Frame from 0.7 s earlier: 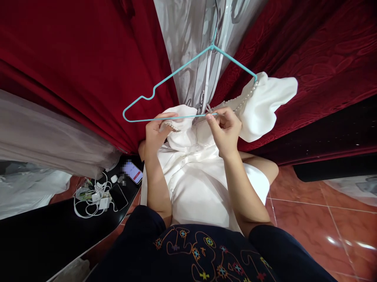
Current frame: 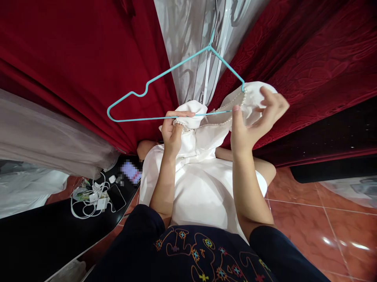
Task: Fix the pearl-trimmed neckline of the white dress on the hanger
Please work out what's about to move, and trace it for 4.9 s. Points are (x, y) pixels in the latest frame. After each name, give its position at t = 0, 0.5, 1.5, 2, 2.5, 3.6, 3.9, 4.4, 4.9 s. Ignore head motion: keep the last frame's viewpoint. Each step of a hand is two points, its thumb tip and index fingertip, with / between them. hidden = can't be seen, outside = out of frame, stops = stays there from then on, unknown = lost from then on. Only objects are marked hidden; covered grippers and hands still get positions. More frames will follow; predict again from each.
left hand: (182, 118)/(183, 117) (179, 118)/(180, 119) (186, 121)/(189, 121) (131, 112)/(131, 112) (161, 93)/(158, 91) (161, 108)/(170, 121) (162, 108)/(173, 123) (156, 102)/(166, 119) (155, 102)/(166, 118)
right hand: (234, 107)/(254, 91) (264, 90)/(256, 91) (224, 116)/(220, 120) (225, 116)/(222, 120) (224, 116)/(220, 121) (252, 122)/(264, 120) (283, 103)/(316, 97) (274, 95)/(301, 88) (247, 90)/(263, 92)

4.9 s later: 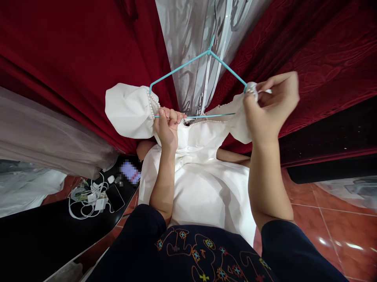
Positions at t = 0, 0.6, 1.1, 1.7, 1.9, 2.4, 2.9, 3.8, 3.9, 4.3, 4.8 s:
left hand: (157, 103)/(167, 119) (164, 105)/(171, 118) (179, 113)/(181, 114) (138, 98)/(145, 90) (125, 105)/(129, 97) (115, 111)/(117, 105) (179, 122)/(181, 113) (177, 119)/(181, 121) (175, 118)/(179, 119) (178, 120)/(182, 121) (181, 120)/(183, 121)
right hand: (246, 92)/(261, 95) (202, 126)/(207, 120) (205, 124)/(208, 118) (218, 114)/(217, 122) (215, 115)/(215, 123) (212, 116)/(212, 124) (211, 116)/(212, 124) (245, 104)/(245, 93) (255, 100)/(247, 96) (274, 101)/(269, 101) (246, 121)/(242, 123)

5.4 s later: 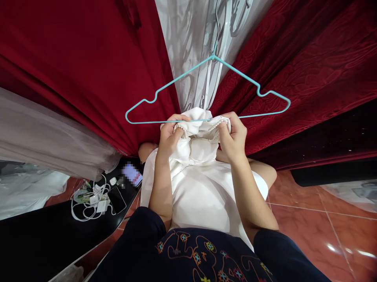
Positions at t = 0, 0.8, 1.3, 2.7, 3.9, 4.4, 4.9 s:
white dress with pearl trim: (197, 166) (190, 163) (195, 162) (201, 160) (198, 161) (198, 161) (196, 160)
left hand: (185, 125)/(186, 121) (145, 102)/(144, 101) (167, 107)/(168, 113) (161, 107)/(170, 123) (162, 106)/(169, 121) (188, 122)/(195, 122) (155, 103)/(153, 93)
right hand: (218, 121)/(215, 125) (228, 118)/(227, 124) (224, 119)/(222, 123) (299, 109)/(311, 108) (210, 121)/(213, 125) (215, 120)/(216, 124) (216, 119)/(217, 124)

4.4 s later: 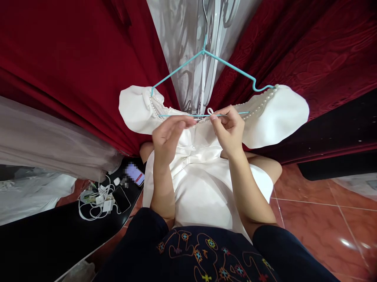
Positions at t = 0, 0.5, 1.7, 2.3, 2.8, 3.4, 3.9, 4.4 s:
left hand: (183, 120)/(190, 120) (151, 103)/(148, 93) (173, 114)/(173, 114) (171, 114)/(169, 114) (171, 114)/(170, 114) (174, 114)/(172, 115) (180, 121)/(175, 118) (135, 124)/(131, 123)
right hand: (211, 116)/(214, 120) (212, 115)/(215, 121) (209, 116)/(211, 116) (244, 101)/(266, 84) (284, 94)/(279, 89) (220, 122)/(223, 106) (227, 112)/(222, 114) (226, 115)/(224, 115)

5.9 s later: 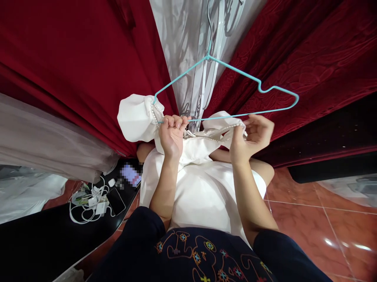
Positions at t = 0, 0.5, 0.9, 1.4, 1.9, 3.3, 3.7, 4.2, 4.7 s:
left hand: (165, 113)/(170, 129) (160, 112)/(165, 128) (160, 114)/(165, 129) (158, 113)/(164, 129) (159, 113)/(164, 128) (162, 112)/(165, 127) (163, 113)/(170, 125) (175, 123)/(178, 121) (148, 109)/(150, 102)

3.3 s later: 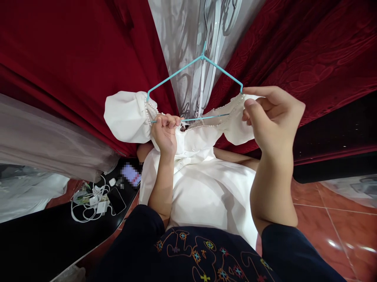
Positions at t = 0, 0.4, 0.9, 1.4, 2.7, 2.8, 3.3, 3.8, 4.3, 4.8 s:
left hand: (160, 113)/(163, 127) (161, 114)/(169, 125) (172, 124)/(176, 122) (147, 110)/(149, 103) (179, 123)/(182, 123) (179, 123)/(182, 123) (177, 123)/(181, 124) (177, 124)/(180, 125) (181, 123)/(181, 123) (182, 130)/(183, 125)
right hand: (240, 101)/(237, 94) (201, 122)/(199, 120) (205, 120)/(204, 123) (210, 120)/(208, 123) (221, 114)/(223, 109) (239, 109)/(247, 98) (256, 95)/(250, 87) (288, 97)/(293, 88) (229, 126)/(225, 118) (219, 122)/(214, 119)

